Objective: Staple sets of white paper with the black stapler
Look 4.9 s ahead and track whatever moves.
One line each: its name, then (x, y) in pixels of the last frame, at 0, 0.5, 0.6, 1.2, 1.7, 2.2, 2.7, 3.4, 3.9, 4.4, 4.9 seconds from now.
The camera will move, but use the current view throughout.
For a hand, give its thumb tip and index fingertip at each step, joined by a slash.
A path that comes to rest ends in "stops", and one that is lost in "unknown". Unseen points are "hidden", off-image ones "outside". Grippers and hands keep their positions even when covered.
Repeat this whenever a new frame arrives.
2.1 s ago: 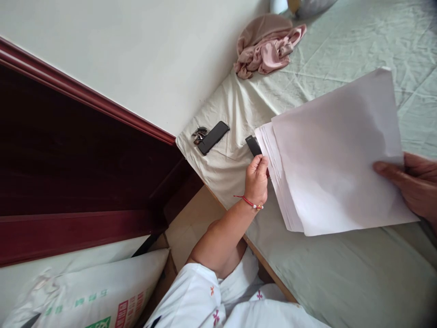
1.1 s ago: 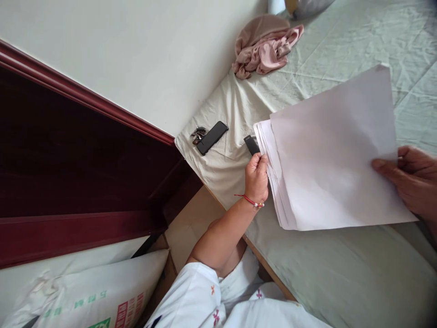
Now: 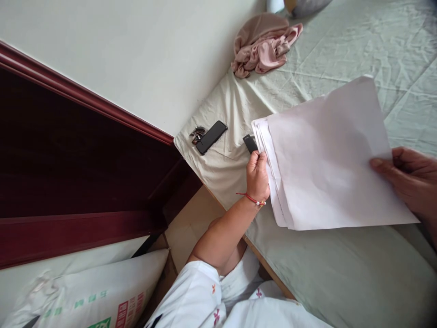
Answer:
stack of white paper: (330, 159) (333, 157) (332, 156) (334, 154) (327, 158) (327, 171) (324, 171) (325, 165) (329, 166) (304, 138) (319, 131)
left hand: (265, 151)/(266, 157) (271, 151)/(272, 159) (269, 151)/(270, 157) (265, 151)/(261, 148) (272, 151)/(271, 148) (272, 153)/(274, 152) (271, 150)/(274, 151) (275, 153)/(275, 145) (272, 153)/(278, 151) (260, 144)/(256, 136) (260, 142)/(259, 134)
right hand: (368, 163)/(372, 166) (370, 162)/(374, 166) (371, 162)/(375, 166) (374, 161)/(380, 167) (379, 157)/(378, 158) (374, 161)/(372, 158) (371, 164)/(369, 159) (369, 162)/(366, 156) (370, 163)/(371, 159) (360, 171)/(368, 144) (368, 186)/(365, 179)

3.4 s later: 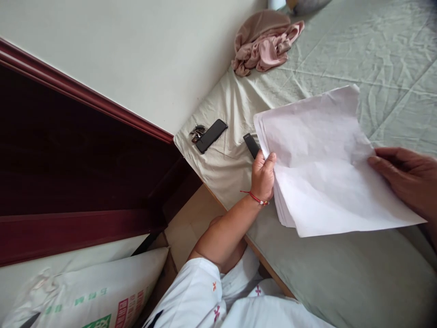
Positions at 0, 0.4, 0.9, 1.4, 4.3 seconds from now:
stack of white paper: (326, 164) (330, 165) (306, 136) (320, 130) (293, 175)
left hand: (276, 151)/(276, 143) (272, 151)/(279, 149) (261, 142)/(257, 134) (261, 140)/(260, 132) (252, 194)/(247, 183)
right hand: (370, 161)/(367, 155) (372, 161)/(372, 158) (361, 170)/(370, 142) (369, 185)/(366, 178) (332, 173)/(324, 167)

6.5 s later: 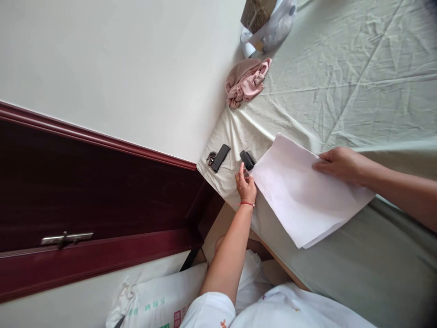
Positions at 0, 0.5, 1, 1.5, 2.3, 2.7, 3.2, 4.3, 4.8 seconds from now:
stack of white paper: (305, 190) (310, 187) (307, 179) (298, 176) (298, 182) (297, 181) (296, 180) (296, 182) (294, 179)
right hand: (314, 168)/(318, 174) (320, 164)/(322, 170) (321, 161)/(324, 164) (314, 159)/(321, 166) (315, 163)/(318, 163) (318, 161)/(328, 165) (320, 161)/(328, 163) (318, 162)/(318, 166) (320, 158)/(316, 161)

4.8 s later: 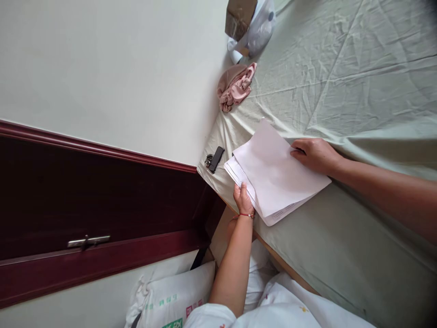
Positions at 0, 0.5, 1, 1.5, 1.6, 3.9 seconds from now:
left hand: (244, 181)/(244, 178) (244, 180)/(244, 177) (242, 180)/(244, 179) (241, 180)/(245, 180) (246, 181)/(246, 179) (255, 184)/(254, 180)
right hand: (293, 152)/(291, 155) (289, 157)/(286, 159) (289, 160)/(287, 162) stops

